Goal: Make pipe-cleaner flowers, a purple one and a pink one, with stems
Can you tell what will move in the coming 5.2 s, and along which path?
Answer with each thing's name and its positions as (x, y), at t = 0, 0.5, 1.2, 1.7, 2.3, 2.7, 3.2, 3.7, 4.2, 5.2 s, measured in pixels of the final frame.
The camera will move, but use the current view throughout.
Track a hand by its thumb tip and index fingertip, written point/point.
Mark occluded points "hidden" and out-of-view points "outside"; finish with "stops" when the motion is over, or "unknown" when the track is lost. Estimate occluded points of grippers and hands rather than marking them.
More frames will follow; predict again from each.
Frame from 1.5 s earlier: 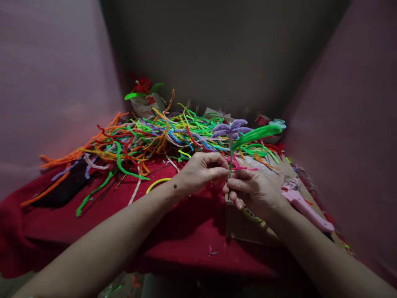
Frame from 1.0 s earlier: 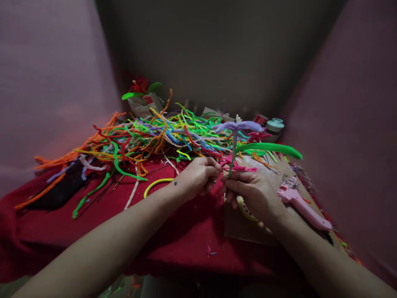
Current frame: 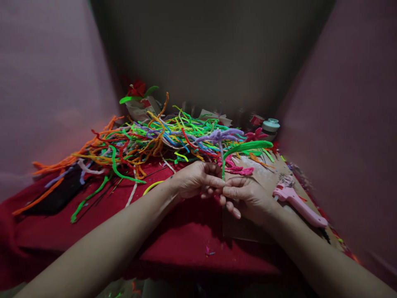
purple pipe-cleaner flower with green stem and leaf: (223, 147) (222, 148) (223, 151) (218, 154) (243, 133) (275, 122) (264, 138) stops
pink pipe-cleaner petal: (230, 165) (230, 165) (230, 165) (230, 165) (230, 165) (230, 165) (230, 165) (230, 165) (230, 165) (239, 161)
left hand: (227, 185)/(222, 183) (231, 184)/(226, 184) (224, 167)/(218, 157) (220, 166)/(219, 163) (214, 163)/(217, 155) (219, 182)/(220, 184) (216, 185)/(217, 186) (215, 184)/(215, 186) (209, 174)/(209, 177) (232, 162)/(230, 165)
right hand: (221, 190)/(217, 194) (219, 190)/(221, 193) (216, 190)/(221, 196) (212, 197)/(218, 200) (234, 169)/(235, 177) (271, 150)/(275, 156) (273, 156)/(269, 156) (243, 152)/(237, 150) (211, 199)/(219, 204) (217, 195)/(225, 205)

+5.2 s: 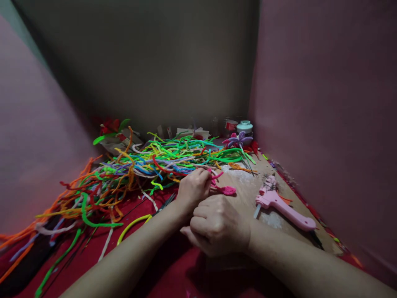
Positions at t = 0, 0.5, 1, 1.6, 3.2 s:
pink pipe-cleaner petal: (214, 177) (204, 176) (199, 179) (200, 179) (193, 182)
pink hot glue gun: (283, 208) (283, 208) (283, 208) (283, 208) (292, 183)
left hand: (209, 179)/(210, 181) (196, 185)/(199, 183) (203, 190)/(199, 202) (206, 188)/(205, 198) (196, 190)/(192, 197)
right hand: (184, 230)/(198, 236) (206, 170)/(209, 175) (200, 180)/(201, 183) (204, 176)/(206, 180) (281, 191)/(275, 177)

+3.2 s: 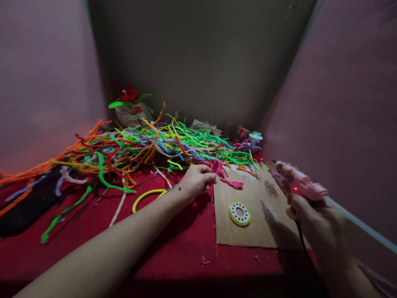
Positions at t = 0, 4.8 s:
pink pipe-cleaner petal: (216, 168) (207, 161)
left hand: (219, 175)/(215, 180) (209, 167)/(205, 172)

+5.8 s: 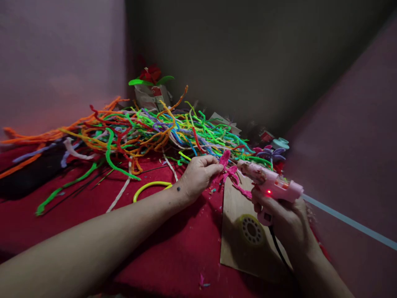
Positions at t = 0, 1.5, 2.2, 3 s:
right hand: (255, 194)/(257, 199) (255, 194)/(259, 198) (254, 194)/(257, 199) (253, 193)/(248, 188)

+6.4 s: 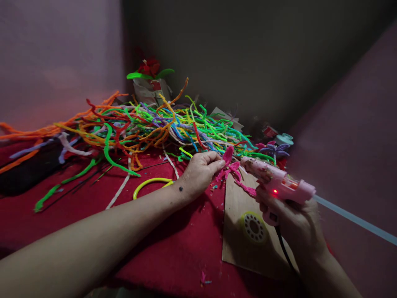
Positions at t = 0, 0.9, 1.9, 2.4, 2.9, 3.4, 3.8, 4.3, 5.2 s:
pink pipe-cleaner petal with long tail: (246, 187) (246, 187) (232, 171) (239, 179) (255, 178) (239, 181) (241, 176) (274, 175) (260, 180)
pink hot glue gun: (279, 182) (308, 214) (323, 234) (332, 247) stops
left hand: (227, 163)/(222, 171) (226, 166)/(222, 174) (226, 160)/(221, 169) (224, 160)/(219, 169) (227, 162)/(221, 170) (226, 161)/(221, 170) (225, 160)/(220, 169) (228, 161)/(221, 169) (234, 168)/(228, 177)
right hand: (260, 193)/(258, 191) (293, 217)/(295, 203) (237, 172)/(236, 173) (258, 165)/(253, 165) (254, 169)/(251, 173) (244, 173)/(241, 176) (241, 166)/(242, 174) (260, 166)/(260, 165) (242, 175)/(240, 176)

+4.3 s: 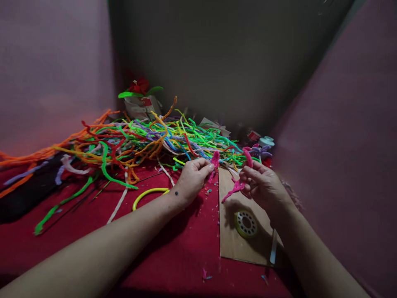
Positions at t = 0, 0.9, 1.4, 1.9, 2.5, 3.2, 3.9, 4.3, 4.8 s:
pink pipe-cleaner petal: (215, 160) (222, 165) (223, 169) (224, 169) (224, 169) (224, 170) (222, 168) (223, 169) (224, 170)
pink pipe-cleaner petal with long tail: (244, 171) (234, 177) (234, 177) (234, 177) (232, 178) stops
left hand: (217, 166)/(212, 173) (223, 171)/(219, 180) (222, 175)/(218, 183) (222, 176)/(217, 184) (222, 176)/(217, 184) (224, 177)/(220, 185) (225, 176)/(221, 182) (225, 177)/(221, 181) (227, 178)/(223, 180)
right hand: (244, 167)/(244, 167) (230, 176)/(229, 178) (230, 176)/(226, 174) (230, 176)/(227, 178) (228, 177)/(222, 176) (225, 179)/(218, 177) (226, 177)/(219, 183) (225, 178)/(217, 179) (225, 183)/(220, 184)

